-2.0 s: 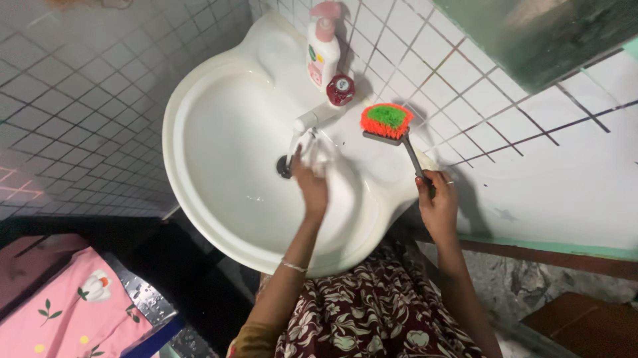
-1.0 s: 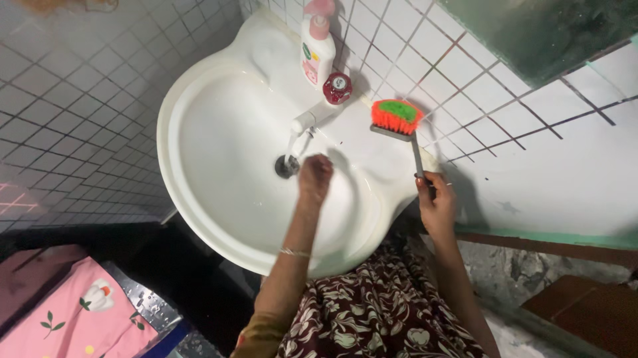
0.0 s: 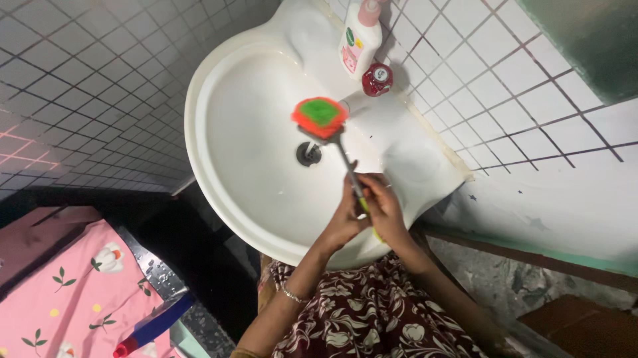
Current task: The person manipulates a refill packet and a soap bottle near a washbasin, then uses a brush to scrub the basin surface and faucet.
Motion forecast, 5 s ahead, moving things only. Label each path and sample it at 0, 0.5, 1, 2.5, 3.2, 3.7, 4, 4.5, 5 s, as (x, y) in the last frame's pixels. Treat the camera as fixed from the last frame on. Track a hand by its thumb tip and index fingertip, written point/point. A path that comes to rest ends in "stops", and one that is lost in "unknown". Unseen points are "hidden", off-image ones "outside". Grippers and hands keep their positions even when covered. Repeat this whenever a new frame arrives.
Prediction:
scrub brush with orange and green bristles and lime handle: (349, 168) (276, 173) (273, 182) (285, 190) stops
left hand: (374, 218)/(356, 161) (293, 202)/(285, 164) (287, 209)/(281, 173) (294, 214)/(295, 180) (298, 214)/(297, 182) (299, 215)/(297, 181) (298, 213)/(296, 181) (299, 212)/(298, 183) (300, 209)/(299, 185)
right hand: (361, 193)/(357, 175) (403, 147)/(400, 135) (369, 139)/(361, 132) (389, 154)/(380, 151) (343, 118)/(336, 117) (288, 69)/(277, 69) (315, 122)/(303, 123) (310, 149)/(312, 156) (337, 124)/(331, 128)

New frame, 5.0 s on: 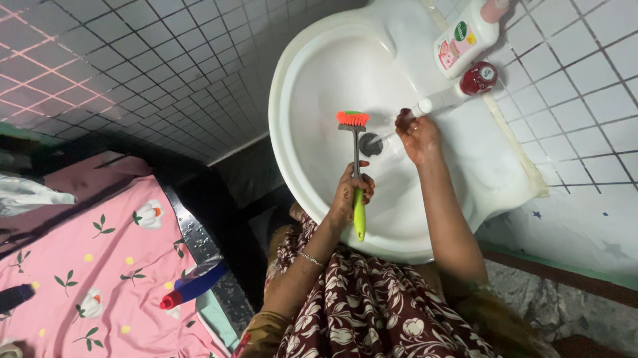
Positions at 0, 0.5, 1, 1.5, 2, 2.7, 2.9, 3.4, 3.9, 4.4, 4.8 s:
left hand: (366, 187)/(367, 164) (364, 173)/(366, 173) stops
right hand: (416, 113)/(410, 116) (349, 177)/(347, 185) (380, 114)/(371, 113) (409, 122)/(403, 113) (474, 86)/(476, 65) (459, 80)/(484, 76) (462, 95)/(459, 90) (455, 69)/(453, 63) (384, 128)/(382, 120) (478, 108)/(475, 101) (467, 94)/(471, 73)

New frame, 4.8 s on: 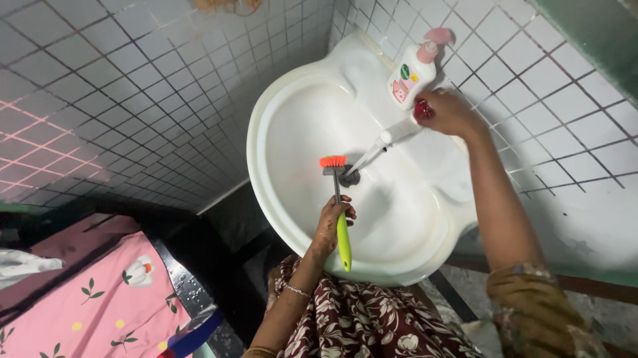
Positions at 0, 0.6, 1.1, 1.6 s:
right hand: (420, 120)/(419, 101) (409, 112)/(430, 90) (420, 116)/(437, 103) (420, 117)/(430, 119)

